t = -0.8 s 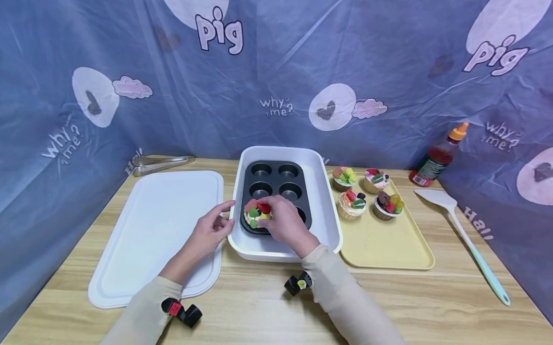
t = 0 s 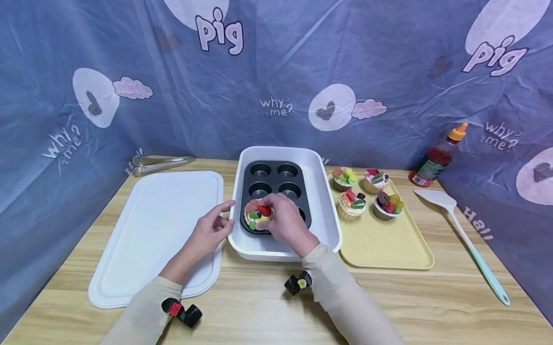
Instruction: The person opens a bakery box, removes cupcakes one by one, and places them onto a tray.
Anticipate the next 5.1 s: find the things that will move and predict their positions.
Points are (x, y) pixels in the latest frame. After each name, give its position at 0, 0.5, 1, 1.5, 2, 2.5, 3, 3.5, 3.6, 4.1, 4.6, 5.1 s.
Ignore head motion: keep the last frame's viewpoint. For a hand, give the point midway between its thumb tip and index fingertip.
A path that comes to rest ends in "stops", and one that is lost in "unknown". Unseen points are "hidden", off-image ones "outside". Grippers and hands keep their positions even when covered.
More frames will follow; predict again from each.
fruit-topped cream cupcake: (257, 215) (259, 214) (260, 211) (265, 206) (285, 196) (306, 192) (339, 190) (355, 195) (354, 195) (358, 209) (362, 225) (363, 233)
right hand: (262, 217) (264, 218) (266, 216) (271, 210) (292, 198) (316, 188) (348, 186) (368, 191) (367, 191) (373, 206) (375, 225) (374, 233)

